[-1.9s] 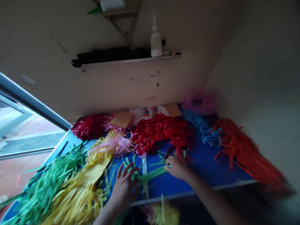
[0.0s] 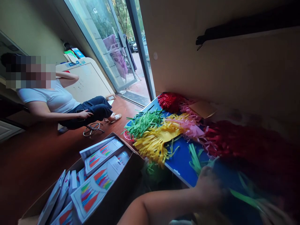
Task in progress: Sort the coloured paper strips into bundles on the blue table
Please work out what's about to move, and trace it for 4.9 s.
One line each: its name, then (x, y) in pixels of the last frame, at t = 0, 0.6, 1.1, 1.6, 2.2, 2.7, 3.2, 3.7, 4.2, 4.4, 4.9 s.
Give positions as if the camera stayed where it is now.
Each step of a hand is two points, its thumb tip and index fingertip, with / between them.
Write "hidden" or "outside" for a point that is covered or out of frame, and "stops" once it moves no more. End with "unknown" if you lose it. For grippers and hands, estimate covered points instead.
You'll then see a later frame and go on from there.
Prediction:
green fringed paper tassel: (237, 196) (229, 190) (226, 186) (226, 185) (229, 186) (229, 190) (229, 189) (236, 192) (264, 214) (263, 210) outside
thin white ribbon: hidden (243, 211) (248, 205) (244, 195) hidden hidden (258, 211) hidden hidden hidden hidden
left hand: (222, 191)/(222, 193) (218, 186)/(225, 189) (216, 177)/(214, 181) (214, 174)/(212, 176) (223, 184)/(224, 186) (218, 182)/(224, 187) (220, 180)/(217, 182) (226, 185)/(231, 191) (244, 194)/(254, 204) (262, 209)/(274, 215) (259, 215)/(264, 212)

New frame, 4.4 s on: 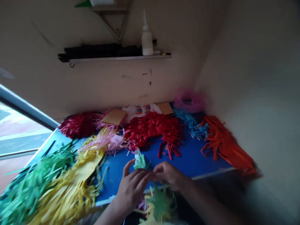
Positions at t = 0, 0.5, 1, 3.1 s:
green fringed paper tassel: (152, 178) (156, 188) (157, 191) outside
left hand: (149, 179)/(154, 176) (152, 183)/(154, 178) (150, 172)/(149, 176) unknown
right hand: (150, 181)/(153, 182) (151, 179)/(152, 176) (185, 147)/(184, 146) (161, 223)/(161, 217)

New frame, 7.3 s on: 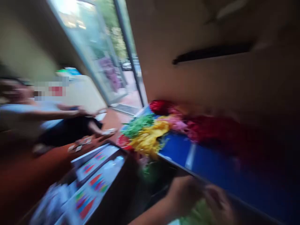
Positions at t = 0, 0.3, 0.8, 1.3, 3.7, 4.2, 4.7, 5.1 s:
green fringed paper tassel: (199, 214) (205, 210) (214, 218) (215, 219) (210, 205) stops
orange fringed paper sheet: hidden hidden hidden hidden hidden outside outside (256, 196)
thin white ribbon: hidden hidden hidden hidden outside outside outside (261, 182)
left hand: (204, 189)/(203, 190) (220, 195)/(210, 188) (226, 197)/(221, 194) (223, 196)/(218, 193) (210, 187)/(210, 185) unknown
right hand: (199, 191)/(198, 186) (227, 195)/(224, 201) (238, 197)/(230, 198) (236, 201)/(226, 185) outside outside outside (259, 174)/(248, 172)

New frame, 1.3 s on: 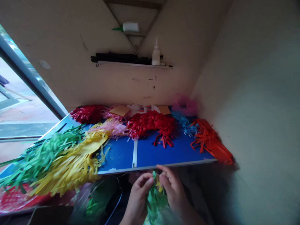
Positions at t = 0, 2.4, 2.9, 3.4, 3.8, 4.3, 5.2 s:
green fringed paper tassel: (156, 199) (152, 190) stops
orange fringed paper sheet: hidden hidden (216, 152) (216, 149) (169, 162) (157, 156) (146, 153)
thin white ribbon: hidden (189, 176) (190, 167) (196, 158) (169, 151) (167, 159) (161, 169)
left hand: (155, 178)/(153, 177) (149, 175)/(149, 174) unknown
right hand: (161, 174)/(156, 167) (215, 149)/(212, 148) (217, 135)/(217, 135) (209, 118)/(205, 118) (168, 147)/(164, 149) (165, 156)/(161, 156) (154, 163)/(150, 160)

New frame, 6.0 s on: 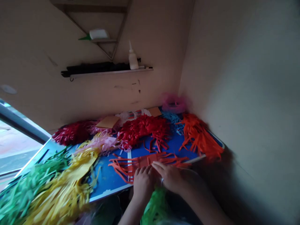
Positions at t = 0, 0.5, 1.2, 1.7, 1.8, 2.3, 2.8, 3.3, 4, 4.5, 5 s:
thin white ribbon: (162, 181) (157, 162) (157, 162) (166, 155) (160, 174) (159, 170) (162, 168) (157, 161) (159, 162) (161, 162) hidden
left hand: (149, 176)/(153, 169) (138, 168)/(140, 169) (139, 163)/(139, 168) (143, 165)/(147, 166) (144, 168)/(147, 168) (143, 166)/(147, 164) (141, 172)/(145, 171) (140, 166)/(139, 171) (142, 168)/(146, 169) (140, 169)/(141, 172) (141, 171)/(146, 169)
right hand: (163, 175)/(155, 167) (156, 161)/(155, 161) (156, 159)/(157, 160) (163, 156)/(162, 152) (159, 164)/(157, 162) (154, 168)/(152, 161) (157, 163)/(157, 165) (154, 159)/(158, 160) (153, 166)/(153, 165) (157, 161)/(159, 161) (155, 164)/(156, 164)

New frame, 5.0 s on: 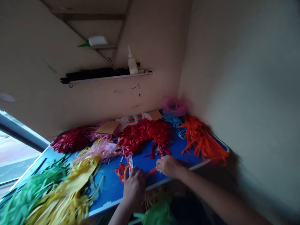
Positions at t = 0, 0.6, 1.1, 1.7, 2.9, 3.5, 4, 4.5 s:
orange fringed paper sheet: (151, 172) (152, 176) (153, 179) (154, 177) (161, 198) (166, 211) (160, 209) (154, 208)
thin white ribbon: hidden hidden (167, 175) (163, 169) (164, 187) (175, 213) (179, 173) (187, 169)
left hand: (145, 179)/(150, 177) (144, 192)/(149, 180) (144, 183)/(145, 184) (144, 181)/(147, 178) (151, 197)/(157, 194) (157, 195)/(161, 192) unknown
right hand: (158, 170)/(159, 171) (160, 172)/(159, 174) (163, 174)/(163, 175) (163, 172)/(163, 172) (157, 193)/(155, 194) (162, 192)/(166, 195) (174, 146)/(170, 146) (175, 143)/(174, 143)

